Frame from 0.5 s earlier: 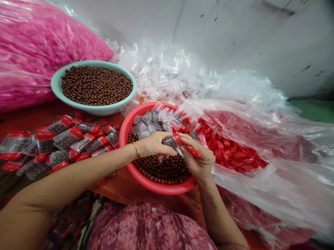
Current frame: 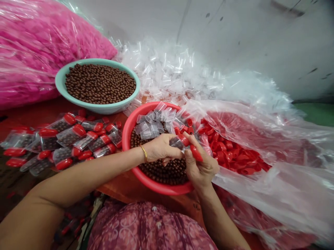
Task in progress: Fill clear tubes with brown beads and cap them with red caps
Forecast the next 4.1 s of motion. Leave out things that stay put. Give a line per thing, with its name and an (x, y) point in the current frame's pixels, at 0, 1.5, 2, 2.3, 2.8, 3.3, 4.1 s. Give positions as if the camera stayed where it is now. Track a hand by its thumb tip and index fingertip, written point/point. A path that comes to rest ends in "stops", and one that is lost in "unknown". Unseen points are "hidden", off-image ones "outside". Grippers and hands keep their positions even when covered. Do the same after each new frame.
clear plastic tube: (176, 143) hidden (125, 146) (70, 135) (66, 141) stops
red cap: (184, 140) (178, 162) (129, 140) (80, 134) (79, 137) stops
left hand: (187, 156)/(182, 151) (175, 169)/(175, 159) (137, 146)/(130, 145) (82, 135)/(74, 128) (149, 129)/(149, 129) (153, 148)/(150, 150) (184, 155)/(184, 148)
right hand: (183, 152)/(190, 136) (182, 148)/(169, 135) (179, 141)/(180, 136) (182, 139)/(182, 140) (198, 142)/(196, 139) (196, 142)/(192, 139) (199, 142)/(194, 140)

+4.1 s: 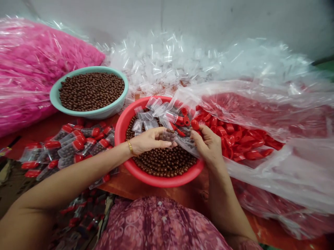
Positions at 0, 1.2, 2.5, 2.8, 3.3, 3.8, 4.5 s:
clear plastic tube: (167, 136) (164, 141) (157, 138) (158, 143) (165, 154) (167, 152) (158, 159)
red cap: (195, 125) (187, 142) (169, 134) (168, 141) (174, 153) (175, 150) (164, 156)
left hand: (174, 147)/(175, 139) (168, 149)/(169, 147) (170, 151)/(166, 147) (166, 155)/(167, 151) (166, 164)/(164, 159) (169, 160)/(166, 159) (160, 162)/(161, 159)
right hand: (192, 132)/(188, 130) (167, 147)/(174, 144) (170, 147)/(168, 130) (173, 155)/(168, 138) (169, 128)/(157, 121) (194, 125)/(164, 122) (160, 139)/(148, 135)

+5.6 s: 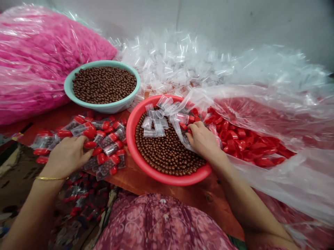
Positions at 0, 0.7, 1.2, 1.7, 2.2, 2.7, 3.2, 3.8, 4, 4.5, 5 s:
clear plastic tube: (79, 131) (83, 129) (85, 128) stops
red cap: (90, 132) (94, 129) (97, 126) stops
clear plastic tube: hidden hidden (169, 146) (180, 138) (167, 144) (180, 139) (177, 133) (175, 130) (177, 130) (175, 128) (180, 134)
red cap: hidden (192, 127) (193, 126) (200, 125) (198, 125) (204, 125) (204, 128) (197, 131) (197, 129) (196, 123) (189, 119)
left hand: (89, 144)/(86, 145) (152, 125)/(149, 123) (166, 147)/(166, 147) (184, 147)/(183, 140) (166, 146)/(164, 147) (179, 148)/(183, 141) (181, 146)/(184, 137) (181, 137)/(176, 130) (185, 138)/(181, 132) (179, 136)/(178, 130) (179, 143)/(188, 129)
right hand: (188, 133)/(188, 131) (195, 134)/(191, 131) (196, 134)/(192, 133) (200, 133)/(196, 131) (196, 132)/(194, 133) (200, 131)/(198, 133) (198, 132)/(197, 132) (193, 134)/(190, 135) (187, 138)/(188, 139) (189, 127)/(193, 133) (182, 127)/(182, 130)

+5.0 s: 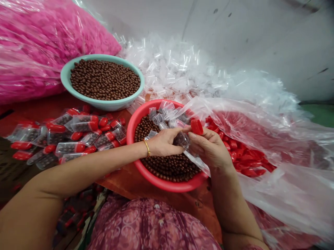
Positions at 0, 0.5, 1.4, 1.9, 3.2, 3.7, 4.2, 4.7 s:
red cap: (197, 127) (196, 127) (184, 137) (186, 141) (64, 141) hidden hidden hidden
clear plastic tube: hidden hidden hidden hidden hidden hidden (178, 145) (167, 149)
red cap: hidden hidden hidden hidden hidden (208, 135) (198, 132) (190, 120)
left hand: (181, 149)/(190, 136) (181, 144)/(180, 139) (178, 146)/(175, 142) (179, 151)/(178, 144) (77, 138)/(68, 137) (155, 140)/(153, 135) (179, 153)/(174, 151) (169, 152)/(161, 156)
right hand: (190, 134)/(187, 136) (201, 131)/(190, 128) (189, 146)/(183, 135) (195, 147)/(185, 139) (188, 132)/(190, 129) (205, 138)/(206, 134) (195, 138)/(193, 132) (185, 121)/(185, 117)

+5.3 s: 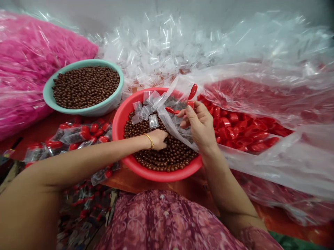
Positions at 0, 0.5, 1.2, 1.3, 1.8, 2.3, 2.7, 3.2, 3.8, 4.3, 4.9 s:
clear plastic tube: (161, 138) (169, 135) (163, 129) (162, 129) (157, 132) (165, 142) (165, 145) hidden hidden hidden hidden
red cap: (190, 105) (194, 113) (169, 122) (168, 123) (158, 130) (170, 141) (170, 144) (74, 148) hidden hidden hidden
clear plastic tube: hidden hidden hidden hidden hidden hidden hidden (146, 139) (148, 139) (155, 144) (154, 144)
left hand: (164, 146)/(164, 143) (170, 144)/(171, 136) (169, 139)/(172, 127) (168, 138)/(170, 127) (160, 140)/(157, 137) (167, 149)/(164, 139) (168, 150)/(166, 142) (79, 146)/(69, 146) (145, 142)/(143, 139) (155, 139)/(151, 148) (151, 144)/(148, 143)
right hand: (186, 106)/(184, 106) (193, 111)/(190, 110) (175, 125)/(174, 121) (174, 127)/(173, 122) (166, 140)/(155, 130) (167, 113)/(151, 114) (172, 114)/(150, 109) (180, 122)/(180, 113) (180, 116)/(183, 116) (181, 110)/(181, 107) (181, 112)/(179, 108)

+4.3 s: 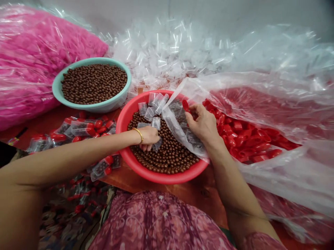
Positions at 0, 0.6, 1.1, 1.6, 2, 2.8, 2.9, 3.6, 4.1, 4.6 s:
clear plastic tube: (157, 144) (156, 145) (174, 143) (167, 132) (163, 127) (161, 136) (161, 136) (160, 141) (165, 133) (164, 134)
red cap: (185, 106) (183, 107) (185, 105) (197, 102) (211, 116) (170, 122) (170, 119) (172, 127) (169, 125) (167, 131)
left hand: (157, 140)/(153, 148) (153, 144)/(150, 144) (172, 146)/(175, 141) (171, 144)/(172, 136) (170, 132)/(167, 132) (160, 139)/(167, 138) (160, 139)/(168, 138) (158, 146)/(163, 146) (165, 145)/(167, 137) (164, 141)/(162, 138)
right hand: (186, 114)/(186, 110) (186, 115)/(184, 111) (187, 113)/(186, 111) (191, 109)/(192, 106) (195, 113)/(201, 119) (176, 127)/(174, 121) (175, 126)/(173, 119) (166, 138)/(164, 131) (174, 126)/(168, 126) (170, 133)/(172, 147)

